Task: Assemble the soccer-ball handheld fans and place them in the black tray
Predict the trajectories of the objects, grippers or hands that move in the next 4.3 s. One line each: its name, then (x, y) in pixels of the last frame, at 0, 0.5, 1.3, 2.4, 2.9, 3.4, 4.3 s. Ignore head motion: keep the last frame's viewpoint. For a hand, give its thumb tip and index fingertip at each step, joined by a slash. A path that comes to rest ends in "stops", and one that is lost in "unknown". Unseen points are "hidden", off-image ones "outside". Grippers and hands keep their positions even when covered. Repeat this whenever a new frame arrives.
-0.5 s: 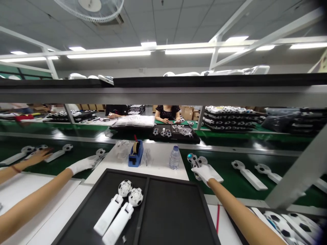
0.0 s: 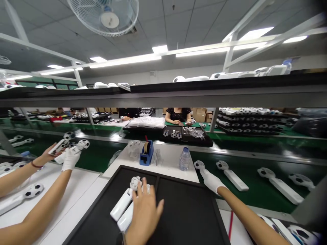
soccer-ball handheld fan: (220, 168) (244, 169) stops
soccer-ball handheld fan: (124, 200) (132, 182) (187, 183) (199, 184) (190, 175) (187, 170) hidden
soccer-ball handheld fan: (129, 214) (139, 190) (224, 183) (219, 183) (216, 168) (290, 175) (290, 175)
left hand: (163, 201)/(157, 187) (145, 188)/(140, 187) (185, 171)/(188, 169) (203, 177)/(204, 180) (204, 185)/(200, 178) (198, 176)/(195, 175) (173, 193)/(178, 181)

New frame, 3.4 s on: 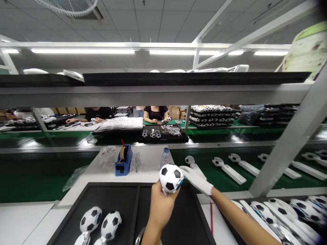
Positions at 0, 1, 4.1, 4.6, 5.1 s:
soccer-ball handheld fan: (171, 181) hidden (284, 172) stops
soccer-ball handheld fan: (88, 227) (88, 227) (188, 197) (199, 175) (208, 171)
soccer-ball handheld fan: hidden hidden (121, 229) (121, 229) outside
left hand: (182, 183)/(179, 182) (157, 208)/(161, 191) (200, 205)/(188, 193) (193, 196)/(180, 180) outside/(114, 221)

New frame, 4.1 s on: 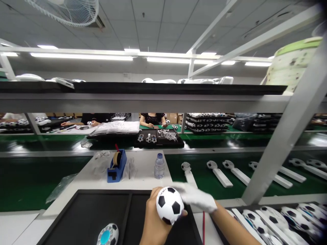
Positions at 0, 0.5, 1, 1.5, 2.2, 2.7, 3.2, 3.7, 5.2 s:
soccer-ball handheld fan: (170, 206) (189, 184) (237, 180) stops
soccer-ball handheld fan: (107, 236) (107, 236) outside (165, 198) (205, 200) (196, 185) (190, 176) (214, 185) (214, 185)
soccer-ball handheld fan: hidden hidden hidden hidden (95, 236) (95, 236) (95, 236) (89, 231) (155, 209)
left hand: (187, 214)/(175, 202) (181, 205)/(170, 188) outside/(101, 232) (158, 190)/(158, 179) (199, 243)/(187, 186) (201, 239)/(182, 191) (183, 223)/(170, 190) (102, 222)/(97, 219) (151, 185)/(154, 180)
right hand: (176, 200)/(170, 191) (177, 174)/(176, 180) unknown

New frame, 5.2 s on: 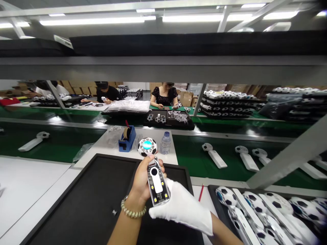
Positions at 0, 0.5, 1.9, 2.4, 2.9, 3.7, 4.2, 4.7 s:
soccer-ball handheld fan: (155, 174) (153, 174) (109, 172) (103, 172) (106, 172) (109, 175) (178, 155) (188, 154)
soccer-ball handheld fan: hidden hidden (35, 211) (35, 211) (35, 211) (35, 211) (35, 211) (72, 205)
left hand: (154, 156)/(157, 152) (153, 156)/(156, 152) (129, 150)/(132, 150) (122, 151)/(125, 152) (125, 151)/(127, 153) (133, 152)/(138, 153) (175, 170)/(168, 155) (106, 180)/(99, 169)
right hand: (159, 193)/(155, 189) (158, 198)/(156, 192) (168, 136)/(169, 133) (144, 183)/(142, 162) (142, 196)/(143, 170) (150, 195)/(148, 183) (178, 153)/(175, 157) (181, 164)/(183, 159)

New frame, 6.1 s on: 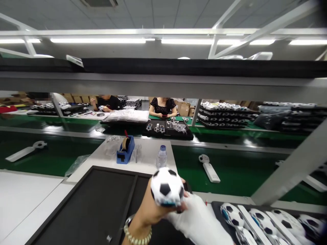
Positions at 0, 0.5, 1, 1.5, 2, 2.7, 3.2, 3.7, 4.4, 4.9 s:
soccer-ball handheld fan: (168, 191) hidden (170, 189) hidden (191, 164) (194, 168) (226, 172) stops
soccer-ball handheld fan: hidden hidden hidden hidden (83, 193) (83, 193) (116, 207) (150, 177) (158, 179) (176, 178)
left hand: (183, 203)/(181, 190) (180, 198)/(176, 167) (166, 206)/(177, 183) unknown
right hand: (174, 206)/(171, 199) (165, 207)/(163, 196) (168, 217)/(168, 214) (171, 206)/(167, 210) (188, 169)/(187, 163) (188, 173)/(188, 166) (178, 178)/(176, 172) (177, 179)/(175, 173) (175, 178)/(174, 172) (163, 196)/(158, 180)

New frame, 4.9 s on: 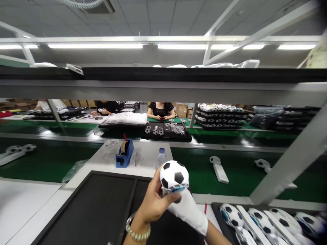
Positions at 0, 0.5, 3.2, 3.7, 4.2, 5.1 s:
soccer-ball handheld fan: (174, 180) (177, 197) (199, 165) (204, 167) (211, 168) (211, 168)
soccer-ball handheld fan: hidden hidden (146, 194) (174, 186) (173, 193) (167, 186)
soccer-ball handheld fan: hidden hidden (159, 176) (196, 183) (198, 196) (195, 198)
left hand: (178, 191)/(169, 164) (179, 186)/(161, 160) (154, 192)/(155, 193) (178, 181)/(184, 182) (172, 175)/(181, 180) (181, 196)/(180, 184)
right hand: (163, 199)/(158, 184) (178, 194)/(164, 208) (190, 161)/(189, 162) (192, 165)/(188, 165) (195, 167)/(183, 181) (183, 191)/(185, 191)

